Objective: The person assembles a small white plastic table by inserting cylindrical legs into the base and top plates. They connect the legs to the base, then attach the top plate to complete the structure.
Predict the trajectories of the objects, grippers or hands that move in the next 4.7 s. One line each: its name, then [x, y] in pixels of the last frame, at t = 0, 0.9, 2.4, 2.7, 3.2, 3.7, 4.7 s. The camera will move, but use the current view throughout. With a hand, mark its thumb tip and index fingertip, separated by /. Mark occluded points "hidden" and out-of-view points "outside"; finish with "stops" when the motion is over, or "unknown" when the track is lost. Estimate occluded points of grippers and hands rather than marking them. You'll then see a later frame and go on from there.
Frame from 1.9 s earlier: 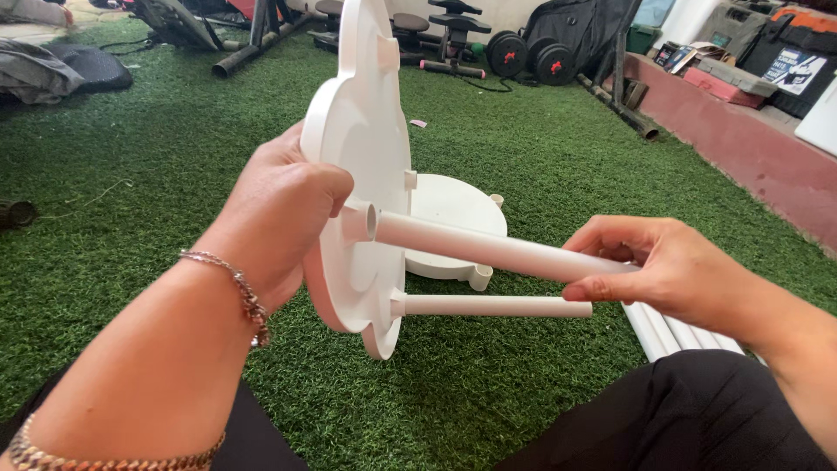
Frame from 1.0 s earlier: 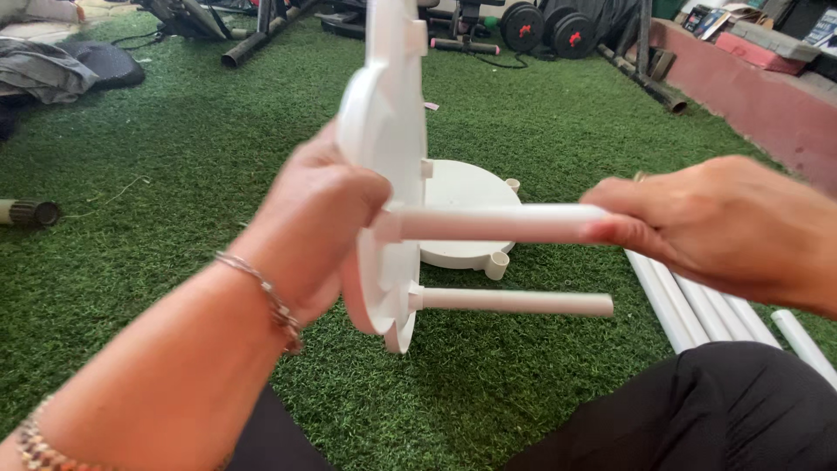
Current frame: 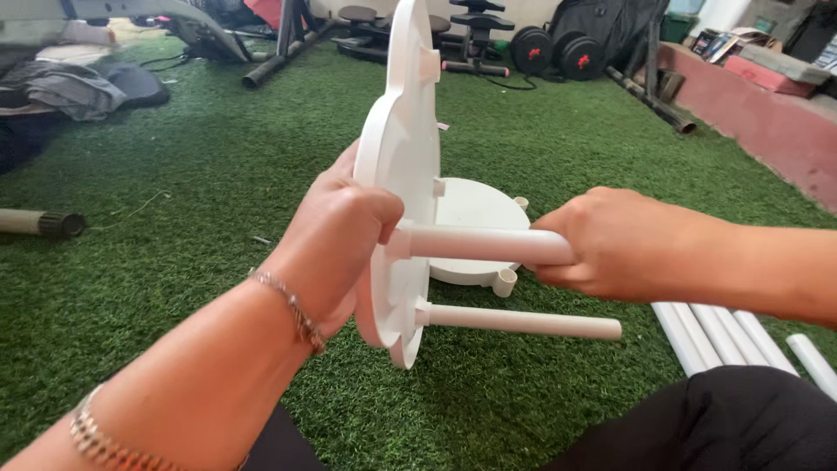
white cloud-shaped table plate: [399, 183] [398, 182] [422, 190] [424, 199] [431, 199] [435, 203] [320, 242]
white cylindrical table leg: [523, 322] [513, 315] [516, 338] [518, 344] [512, 336] [492, 348] hidden
white cylindrical table leg: [523, 246] [525, 255] [522, 242] [532, 231] [542, 219] [529, 253] [505, 333]
left hand: [391, 220]/[412, 148] [406, 231]/[403, 132] [438, 186]/[433, 112] [449, 175]/[440, 107] [461, 157]/[456, 100] [462, 193]/[461, 115] [321, 125]/[315, 120]
right hand: [521, 275]/[544, 270] [523, 280]/[535, 269] [516, 271]/[523, 262] [525, 261]/[525, 261] [535, 252]/[528, 251] [522, 284]/[522, 275] [688, 259]/[699, 271]

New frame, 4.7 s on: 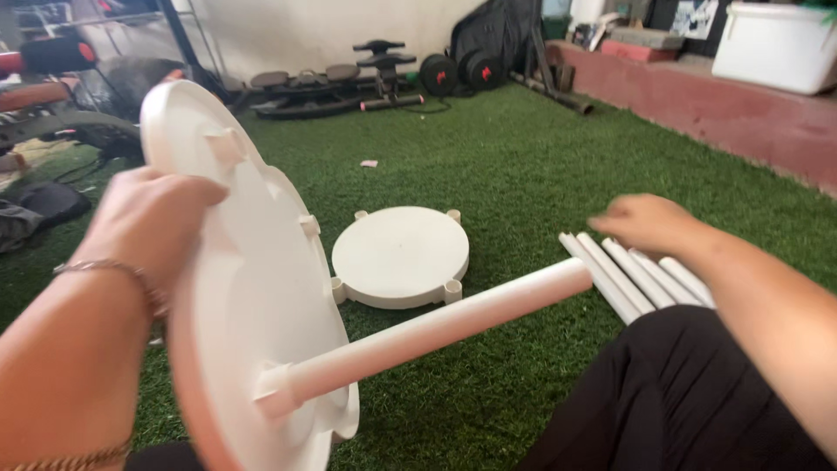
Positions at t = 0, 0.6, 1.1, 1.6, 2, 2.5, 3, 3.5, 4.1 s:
white cloud-shaped table plate: [249, 288] [255, 250] [270, 263] [263, 273] [248, 291] [250, 290] [254, 204] [307, 200] [316, 209]
white cylindrical table leg: hidden [421, 293] [405, 301] [391, 316] [382, 325] [388, 335] [360, 228] [390, 247] hidden
white cylindrical table leg: [438, 327] [434, 345] [434, 378] [415, 411] [402, 431] [388, 451] [392, 324] [409, 350] [423, 332]
white cylindrical table leg: hidden [628, 265] [516, 169] [436, 190] [422, 201] [437, 207] [425, 132] [467, 206] [453, 222]
left hand: [222, 186]/[221, 182] [237, 188]/[233, 164] [262, 223]/[258, 211] [255, 239]/[242, 196] [219, 172]/[245, 179] [205, 209]/[243, 206] [227, 162]/[248, 133] [308, 231]/[292, 177] [312, 278]/[309, 221]
right hand: [596, 224]/[611, 232] [633, 306]/[653, 303] [564, 186]/[558, 212] [489, 196]/[490, 225] [486, 211]/[492, 229] [482, 198]/[520, 246] [491, 151]/[500, 146] [513, 246]/[534, 245] [453, 246]/[462, 233]

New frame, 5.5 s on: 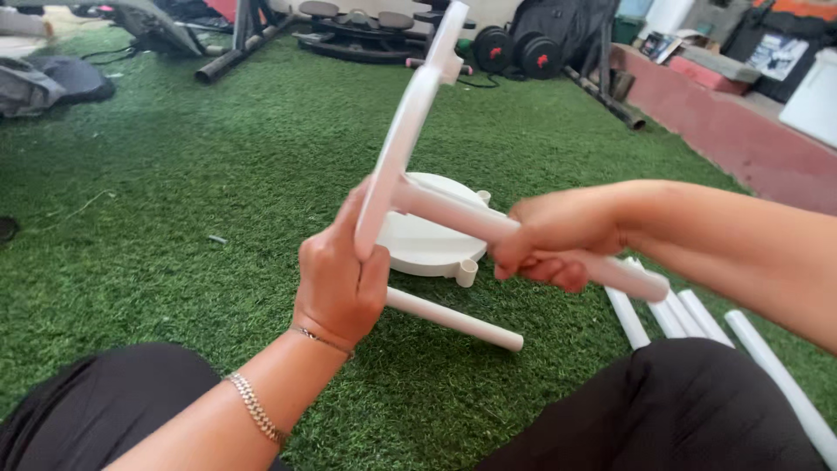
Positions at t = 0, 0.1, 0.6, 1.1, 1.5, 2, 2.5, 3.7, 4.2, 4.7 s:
white cloud-shaped table plate: [396, 164] [391, 168] [370, 169] [373, 165] [363, 179] [332, 186] [281, 172] [293, 216] [306, 230] [322, 224]
white cylindrical table leg: hidden [457, 202] [437, 189] [446, 191] [472, 192] [479, 145] [436, 102] [447, 117] [395, 117] [432, 119]
white cylindrical table leg: [452, 319] [453, 317] [453, 310] [453, 311] [454, 319] [420, 287] [419, 246] [435, 257] [413, 261] [410, 252]
white cylindrical table leg: [534, 243] [529, 244] [492, 222] [505, 228] [471, 257] [509, 316] [416, 311] [439, 352] [444, 355] [442, 347]
white cylindrical table leg: hidden hidden hidden hidden hidden hidden [686, 297] [629, 127] [556, 141] [497, 168]
left hand: [372, 247]/[372, 177] [372, 255]/[367, 182] [351, 254]/[337, 190] [349, 254]/[340, 190] [352, 83]/[356, 80] [343, 2]/[314, 33] [219, 53]/[219, 22] [267, 98]/[246, 37] [300, 86]/[298, 72] [330, 136]/[299, 75]
right hand: [501, 274]/[521, 264] [504, 280]/[531, 259] [467, 240]/[471, 229] [471, 259]/[492, 254] [456, 284]/[463, 270] [438, 364]/[473, 290] [634, 305]/[652, 305] [591, 115]/[575, 118] [512, 141]/[512, 114] [434, 168]/[440, 134]

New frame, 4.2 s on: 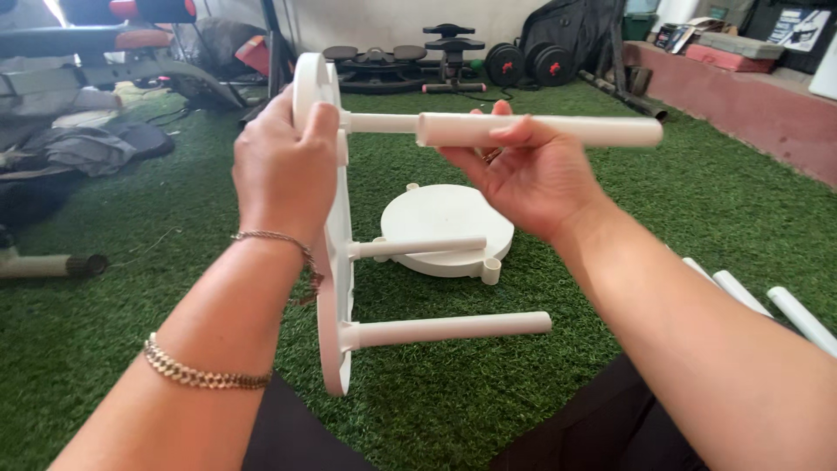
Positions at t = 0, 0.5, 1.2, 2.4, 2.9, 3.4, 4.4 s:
white cloud-shaped table plate: [330, 222] [342, 218] [350, 179] [346, 178] [348, 187] [349, 184] [327, 170]
white cylindrical table leg: [399, 123] [430, 122] [432, 122] [432, 119] [425, 123] [449, 123] [419, 117]
white cylindrical table leg: [421, 246] [419, 239] [413, 229] [403, 226] [418, 229] [425, 229] [403, 225]
white cylindrical table leg: [452, 328] [450, 322] [445, 314] [446, 308] [442, 314] [448, 318] [426, 316]
white cylindrical table leg: [539, 131] [492, 161] [503, 174] [485, 180] [483, 190] [497, 180] [470, 181]
left hand: [319, 103]/[319, 94] [345, 142]/[320, 96] [360, 166]/[341, 128] [354, 170]/[336, 140] [356, 173]/[338, 144] [344, 177]/[347, 161] [325, 173]/[316, 151]
right hand: [498, 134]/[500, 113] [435, 165]/[442, 137] [434, 180]/[439, 156] [413, 166]/[408, 173] [463, 208]/[487, 153] [466, 180]/[520, 204] [416, 167]/[467, 202]

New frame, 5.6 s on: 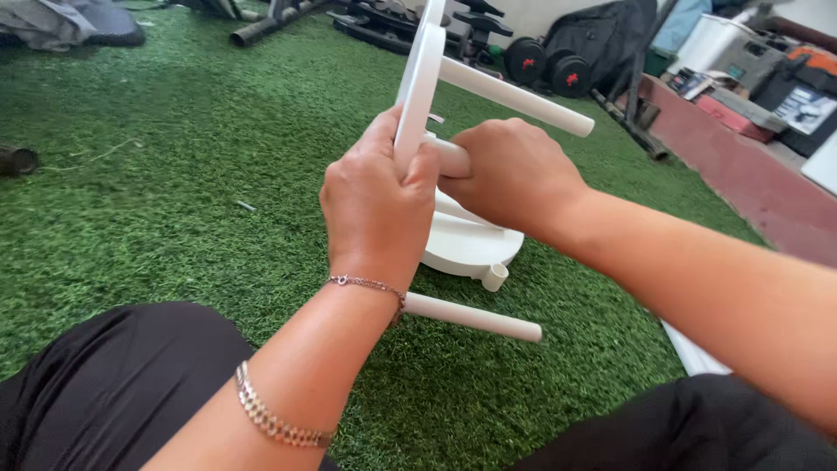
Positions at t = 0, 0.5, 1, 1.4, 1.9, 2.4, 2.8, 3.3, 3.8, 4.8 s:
white cloud-shaped table plate: [413, 124] [430, 132] [422, 134] [420, 134] [422, 130] [419, 126] [423, 134] [411, 162] [256, 107] [242, 128]
white cylindrical table leg: [515, 97] [525, 107] [551, 106] [536, 97] [553, 98] [552, 95] [559, 94] [551, 91] outside [381, 4]
white cylindrical table leg: [464, 217] [470, 220] [482, 217] [488, 214] [490, 212] [493, 209] [497, 205] [504, 209] [423, 154] [417, 159]
white cylindrical table leg: [471, 318] [477, 330] [484, 328] [479, 326] [486, 322] [489, 317] [489, 315] [493, 309] [426, 243] [427, 244]
white cylindrical table leg: [523, 183] [558, 217] [562, 200] [556, 206] [556, 198] [545, 187] [541, 192] [540, 177] [386, 26] [377, 36]
round white plastic tray: [458, 233] [458, 233] [458, 233] [458, 233] [458, 233] [458, 233] [458, 233] [458, 233] [458, 233] [492, 219]
left hand: [427, 143]/[410, 102] [434, 159]/[418, 118] [426, 150]/[420, 116] [425, 154]/[415, 116] [427, 148]/[420, 110] [427, 146]/[418, 114] [428, 146]/[419, 113] [404, 127]/[398, 114] outside [136, 36]/[120, 14]
right hand: [438, 172]/[469, 174] [459, 221]/[490, 211] [450, 177]/[455, 176] [447, 210]/[486, 194] [441, 179]/[453, 177] [444, 191]/[469, 193] [485, 203]/[488, 197] [508, 144]/[513, 187] [537, 241]/[540, 259] [512, 272]/[519, 275]

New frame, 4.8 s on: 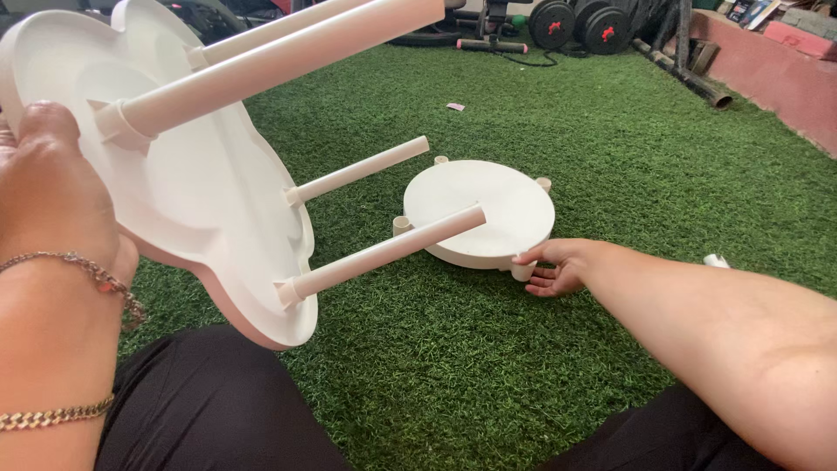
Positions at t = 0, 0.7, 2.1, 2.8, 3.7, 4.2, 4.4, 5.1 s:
white cloud-shaped table plate: [177, 177] [190, 174] [251, 191] [250, 182] [288, 190] [262, 211] [257, 207] [230, 200]
white cylindrical table leg: [281, 29] [301, 24] [395, 76] [390, 70] [414, 77] [404, 83] [407, 82] [385, 69]
white cylindrical table leg: [362, 169] [369, 169] [393, 217] [395, 209] [399, 211] [385, 215] stops
white cylindrical table leg: [388, 251] [388, 257] [394, 316] [395, 305] [394, 305] [382, 323] stops
white cylindrical table leg: [288, 60] [283, 74] [383, 149] [376, 137] [414, 141] [411, 181] [409, 183] [387, 147]
round white plastic tray: [477, 209] [575, 147] [562, 281] [641, 203] [701, 351] [673, 376] [670, 374] [670, 271]
left hand: [46, 123]/[41, 105] [64, 111]/[92, 110] [198, 134]/[208, 111] [191, 124]/[206, 100] [252, 139]/[312, 112] [320, 196]/[262, 125] [306, 206]/[279, 152] [369, 182]/[334, 166]
right hand: [517, 260]/[531, 261] [661, 198]/[662, 170] [636, 310]/[648, 301] [707, 262]/[713, 225] outside/[769, 273] [535, 469]/[495, 389] [510, 434]/[488, 387] [610, 171]/[608, 130]

